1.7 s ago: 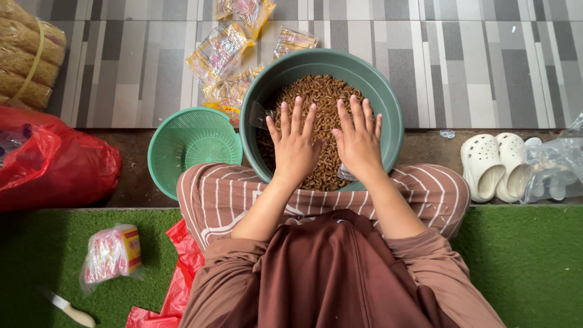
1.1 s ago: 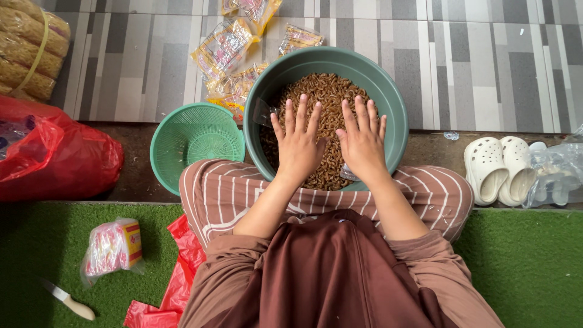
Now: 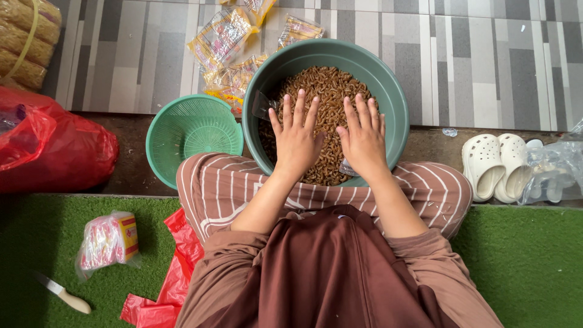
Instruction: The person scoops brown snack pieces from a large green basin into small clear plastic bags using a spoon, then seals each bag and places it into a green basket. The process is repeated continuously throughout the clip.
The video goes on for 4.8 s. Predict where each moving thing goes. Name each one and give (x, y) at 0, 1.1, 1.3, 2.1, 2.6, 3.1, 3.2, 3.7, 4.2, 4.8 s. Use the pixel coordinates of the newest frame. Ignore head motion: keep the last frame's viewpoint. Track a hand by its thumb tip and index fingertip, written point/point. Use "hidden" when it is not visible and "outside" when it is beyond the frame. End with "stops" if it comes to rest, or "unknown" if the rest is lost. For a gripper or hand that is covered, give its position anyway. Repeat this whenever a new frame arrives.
metal spoon: hidden hidden hidden hidden hidden (365, 132) (342, 155) (347, 162) (352, 120) (323, 144)
stack of small zip bags: (348, 168) (359, 148) (359, 148) (357, 147) (357, 147) (357, 147) (357, 147) (357, 147) (339, 144) (312, 147)
yellow-labelled plastic wrapper: hidden (359, 148) (359, 148) (357, 147) (357, 147) (357, 147) (357, 147) (357, 147) (335, 144) (303, 141)
crinkled clear plastic bag: (263, 107) (276, 92) (277, 93) (272, 104) stops
left hand: (323, 134)/(315, 99) (279, 104)/(279, 93) (279, 105)/(275, 91) (192, 201)/(183, 193) (228, 248)/(210, 231) (221, 153)/(214, 133) (263, 146)/(264, 130) (312, 142)/(314, 132) (324, 146)/(322, 140) (312, 143)/(310, 146)
right hand: (339, 128)/(347, 99) (354, 141)/(356, 127) (360, 137)/(364, 124) (426, 260)/(432, 247) (439, 246)/(448, 232) (371, 149)/(369, 141) (345, 165)/(339, 156) (344, 160)/(342, 158) (343, 137)/(344, 130) (323, 156)/(328, 149)

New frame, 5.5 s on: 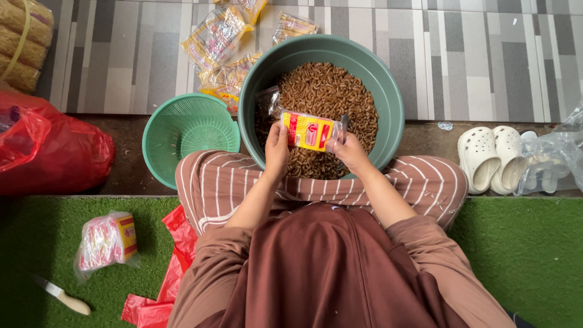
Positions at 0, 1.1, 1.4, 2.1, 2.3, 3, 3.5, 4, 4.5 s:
metal spoon: (344, 126) (337, 127) (334, 131) hidden hidden (336, 128) (336, 125) (346, 137) (356, 150)
stack of small zip bags: (312, 132) (307, 133) (304, 138) (292, 157) (291, 159) (298, 151) stops
yellow-labelled plastic wrapper: (307, 131) (302, 132) (300, 137) (271, 126) (275, 130) (197, 75) (212, 25) stops
left hand: (283, 125)/(291, 122) (275, 125)/(279, 129) (271, 126)/(276, 128) (252, 115)/(242, 102) (265, 119)/(266, 107) (179, 86)/(163, 91) (284, 127)/(283, 127) (314, 148)/(307, 152) (307, 143)/(301, 147)
right hand: (329, 142)/(325, 139) (319, 136)/(314, 131) (316, 140)/(311, 137) (302, 158)/(310, 148) (310, 154)/(315, 152) (324, 134)/(324, 136) (321, 138)/(321, 140) (313, 153)/(319, 153) (316, 139)/(322, 138)

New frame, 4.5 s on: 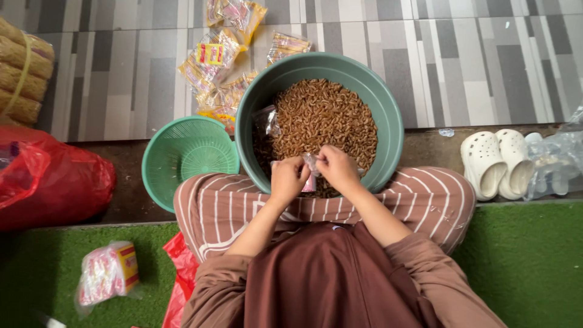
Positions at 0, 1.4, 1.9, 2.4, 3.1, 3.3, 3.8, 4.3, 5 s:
metal spoon: (358, 171) (363, 127) (349, 145) (356, 138) (354, 124) (352, 134) (356, 133) (343, 133) (347, 141)
small clear zip bag: (311, 163) (283, 162) (288, 162) (300, 160) (295, 156) (292, 158) (296, 156) (297, 154) (284, 150)
left hand: (307, 167)/(302, 170) (296, 164)/(282, 155) (300, 165)/(285, 156) (311, 166)/(297, 152) (307, 161)/(292, 149) (304, 161)/(289, 151) (305, 162)/(291, 151) (310, 161)/(297, 148) (291, 157)/(289, 134)
right hand: (317, 162)/(322, 160) (377, 130)/(372, 128) (364, 136)/(357, 136) (380, 132)/(371, 132) (372, 124)/(365, 124) (365, 127)/(360, 128) (382, 129)/(372, 128) (362, 132)/(356, 133) (366, 136)/(359, 134)

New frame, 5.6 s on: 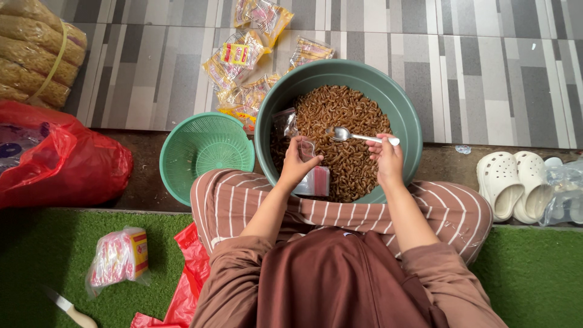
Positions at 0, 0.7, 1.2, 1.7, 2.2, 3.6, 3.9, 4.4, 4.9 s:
metal spoon: (362, 138) (378, 168) (392, 165) hidden hidden (400, 165) (394, 174) (393, 173) (385, 176)
small clear zip bag: (306, 149) (327, 156) (330, 153) (336, 147) (331, 157) (234, 132) (231, 137) (225, 144) (225, 144)
left hand: (322, 157)/(308, 139) (341, 170)/(324, 140) (326, 166)/(325, 144) (324, 165)/(322, 145) (331, 159)/(336, 146) (229, 124)/(228, 123) (222, 120)/(204, 113) (312, 174)/(310, 162) (326, 159)/(325, 157)
right hand: (385, 137)/(377, 135) (330, 164)/(334, 161) (343, 158)/(342, 154) (354, 148)/(356, 147) (340, 148)/(341, 146) (359, 155)/(358, 139) (351, 157)/(354, 141) (347, 160)/(349, 148) (337, 165)/(339, 160)

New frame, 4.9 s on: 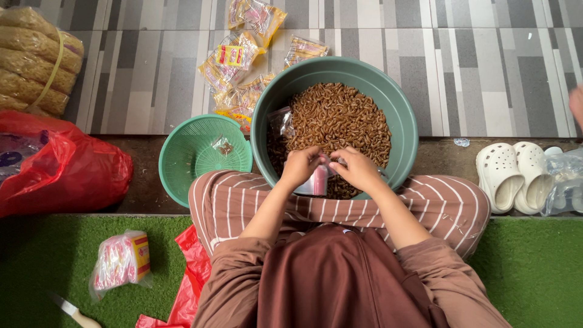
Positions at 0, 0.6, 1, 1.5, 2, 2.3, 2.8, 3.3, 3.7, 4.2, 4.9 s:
metal spoon: (382, 173) (375, 174) (376, 177) (379, 173) (385, 168) (379, 156) (372, 137) (355, 143) (358, 147) (367, 140) (356, 160)
small clear zip bag: (323, 160) (326, 158) (331, 154) (330, 161) (337, 158) (323, 168) (312, 160) (310, 159) (310, 161) (311, 157) (325, 153)
left hand: (323, 159)/(321, 157) (330, 161)/(323, 164) (328, 163)/(324, 169) (328, 164)/(327, 161) (336, 178)/(332, 156) (332, 173)/(325, 155) (323, 164)/(305, 137) (321, 164)/(307, 146) (320, 166)/(312, 154) (321, 163)/(312, 149) (331, 163)/(319, 144)
right hand: (333, 164)/(335, 159) (331, 164)/(336, 163) (330, 170)/(336, 167) (339, 159)/(342, 157) (339, 167)/(337, 152) (332, 160)/(330, 158) (375, 137)/(376, 137) (369, 135)/(362, 137) (369, 138)/(360, 140) (388, 135)/(377, 137) (348, 157)/(348, 158)

